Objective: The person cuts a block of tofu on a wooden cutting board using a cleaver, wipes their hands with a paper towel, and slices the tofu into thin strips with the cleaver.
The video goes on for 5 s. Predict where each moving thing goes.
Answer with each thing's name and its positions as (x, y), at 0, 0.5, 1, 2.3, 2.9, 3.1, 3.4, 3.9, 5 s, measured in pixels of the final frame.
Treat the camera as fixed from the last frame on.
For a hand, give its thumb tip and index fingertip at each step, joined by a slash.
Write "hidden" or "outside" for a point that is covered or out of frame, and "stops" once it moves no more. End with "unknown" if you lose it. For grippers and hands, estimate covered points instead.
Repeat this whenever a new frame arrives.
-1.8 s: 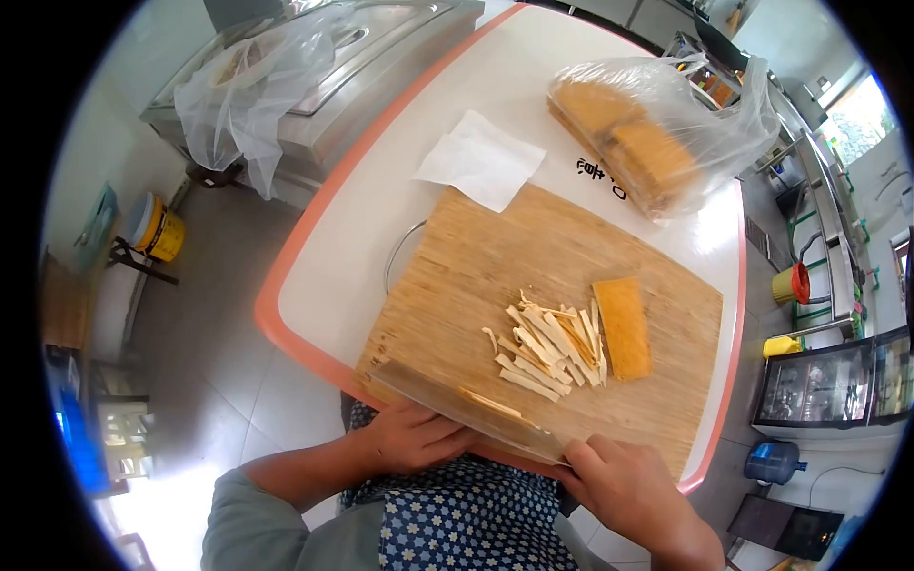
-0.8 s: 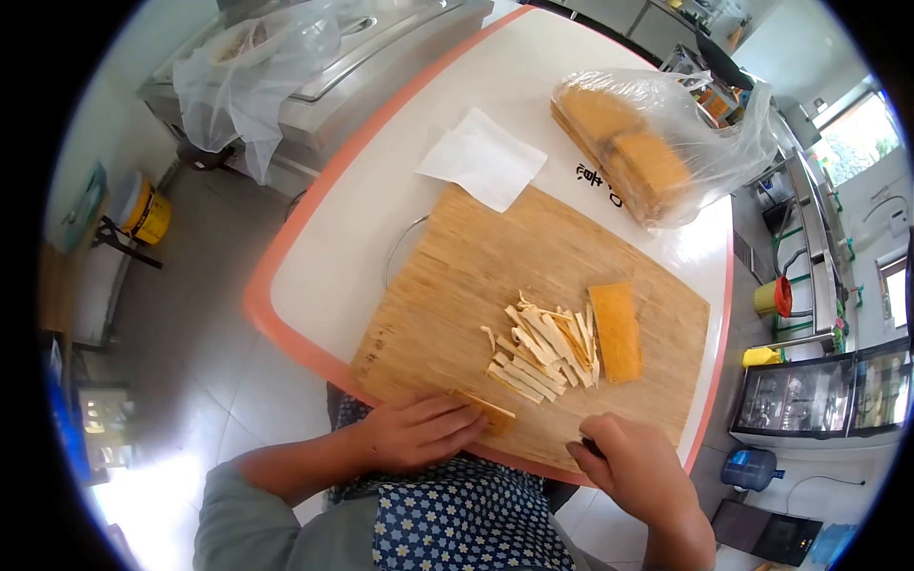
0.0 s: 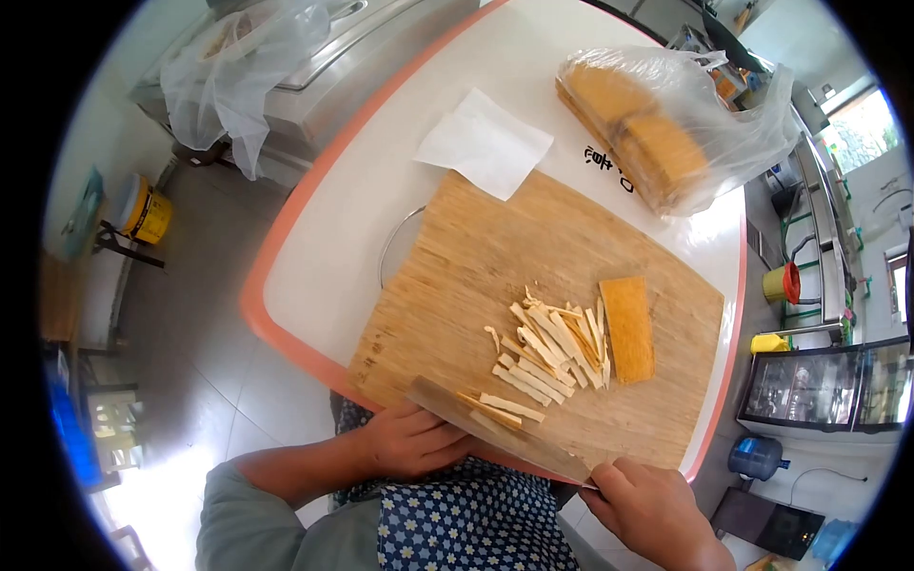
steel cleaver with dark handle: (507, 433) (449, 408) (478, 422) (471, 407) (470, 403) (467, 401) (469, 394) (561, 328) (721, 398)
small narrow piece of tofu: hidden hidden hidden hidden hidden hidden hidden (477, 399) (501, 450)
left hand: (451, 446)/(468, 437) (455, 447)/(474, 434) (453, 449)/(471, 437) (452, 431)/(466, 418) (454, 435)/(468, 420) (454, 437)/(467, 419) (454, 437)/(472, 418) (462, 446)/(478, 433) (396, 328)/(378, 303)
right hand: (581, 495)/(598, 483) (532, 469)/(555, 456) (562, 490)/(579, 472) (552, 476)/(573, 465) (549, 480)/(565, 467) (544, 478)/(557, 463) (525, 461)/(549, 452) (580, 461)/(606, 428) (693, 453)/(691, 447)

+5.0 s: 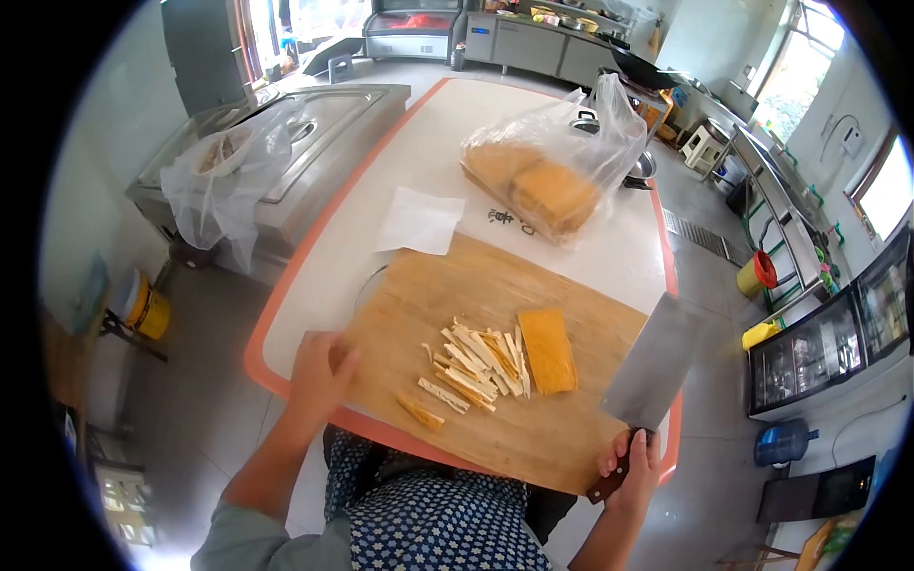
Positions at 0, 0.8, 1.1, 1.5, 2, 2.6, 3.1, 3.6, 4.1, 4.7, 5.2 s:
steel cleaver with dark handle: (650, 371) (658, 338) (658, 339) (659, 340) (657, 339) (429, 438) (429, 440) (433, 439) (447, 441) (400, 430) (442, 431)
small narrow piece of tofu: (420, 411) (420, 411) (420, 411) (420, 411) (442, 427) (448, 432) (444, 430) (444, 431) (439, 431) hidden hidden
left hand: (353, 358)/(340, 342) (453, 440)/(456, 417) (457, 432)/(460, 413) (448, 419)/(453, 400) (429, 434)/(435, 417) (417, 470)/(434, 459) (417, 469)/(433, 461) (418, 469)/(438, 458) (421, 464)/(436, 455) (417, 465)/(435, 455) (423, 471)/(442, 458)
right hand: (640, 429)/(638, 425) (651, 397)/(649, 398) unknown

